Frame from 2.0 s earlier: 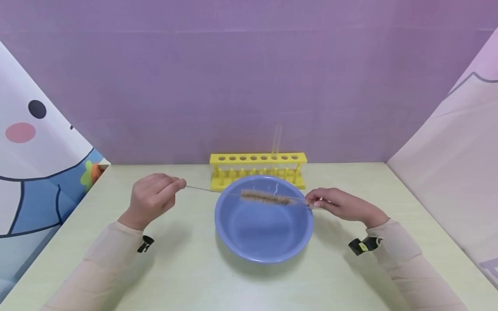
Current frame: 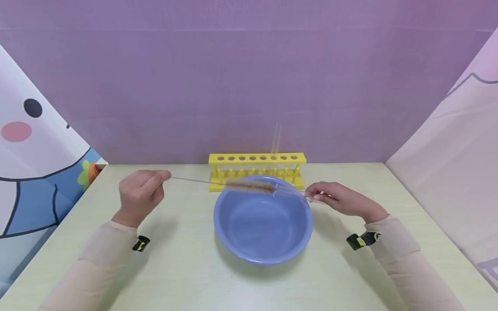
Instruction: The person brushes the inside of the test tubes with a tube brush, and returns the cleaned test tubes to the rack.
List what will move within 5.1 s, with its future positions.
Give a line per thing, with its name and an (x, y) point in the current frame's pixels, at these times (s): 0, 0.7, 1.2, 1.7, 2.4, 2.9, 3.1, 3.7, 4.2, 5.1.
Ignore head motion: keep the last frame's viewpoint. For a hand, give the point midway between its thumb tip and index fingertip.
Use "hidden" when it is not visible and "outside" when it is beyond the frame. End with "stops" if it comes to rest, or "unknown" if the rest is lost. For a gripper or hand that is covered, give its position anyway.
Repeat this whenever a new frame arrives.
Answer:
wire tube brush with brown bristles: (228, 183) (229, 186) (225, 184) (226, 184) (228, 185) (230, 186) (230, 188) (232, 191) (239, 192) (249, 194)
left hand: (157, 177) (157, 177) (153, 177) (155, 178) (159, 177) (160, 177) (161, 178) (164, 180) (172, 184) (187, 192)

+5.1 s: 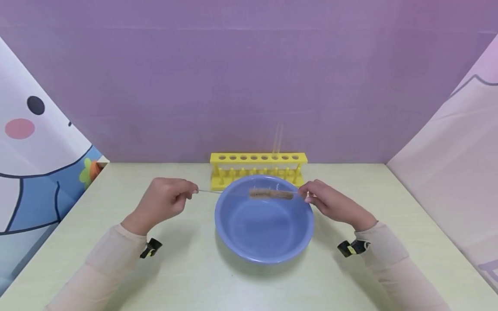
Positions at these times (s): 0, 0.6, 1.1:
wire tube brush with brown bristles: (251, 194) (254, 189) (255, 184)
left hand: (188, 191) (197, 192) (197, 186)

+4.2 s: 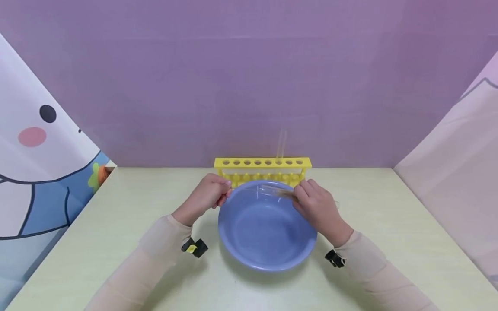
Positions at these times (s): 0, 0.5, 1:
left hand: (227, 191) (232, 192) (237, 193)

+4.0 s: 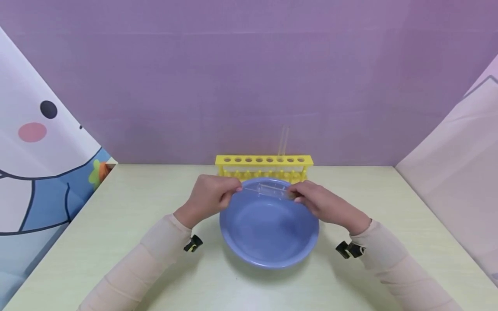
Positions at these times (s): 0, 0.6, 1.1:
left hand: (237, 192) (232, 190) (223, 189)

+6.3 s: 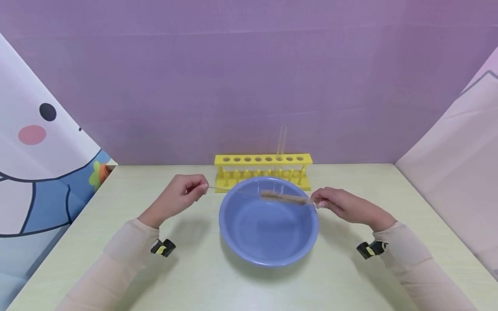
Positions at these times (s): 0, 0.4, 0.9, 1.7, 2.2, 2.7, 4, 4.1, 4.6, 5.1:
wire tube brush with brown bristles: (262, 194) (259, 194) (255, 193) (229, 193) (227, 183) (231, 184) (242, 188) (244, 188) (249, 188) (253, 189)
clear glass test tube: (309, 202) (312, 202) (315, 202) (321, 200) (313, 200) (310, 198) (305, 198) (304, 197) (300, 198) (298, 195)
left hand: (204, 192) (201, 192) (196, 188) (167, 176) (158, 174) (163, 175) (173, 177) (174, 176) (184, 177) (192, 178)
right hand: (314, 206) (317, 205) (321, 205) (326, 206) (317, 205) (315, 204) (310, 206) (310, 205) (305, 202) (301, 199)

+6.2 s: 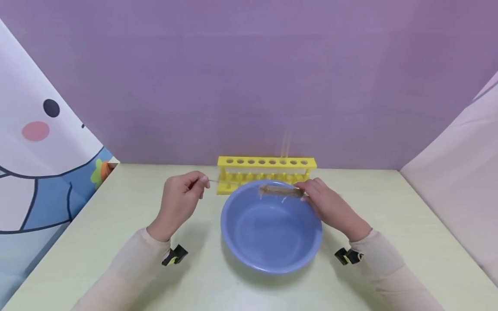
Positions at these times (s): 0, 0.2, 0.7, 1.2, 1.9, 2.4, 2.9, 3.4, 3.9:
wire tube brush with brown bristles: (261, 188) (263, 188) (264, 187) (264, 188) (267, 190) (270, 190) (277, 193) (281, 193) (283, 196)
left hand: (205, 184) (207, 183) (208, 184) (209, 185) (216, 188) (221, 189) (229, 192) (234, 194) (236, 196)

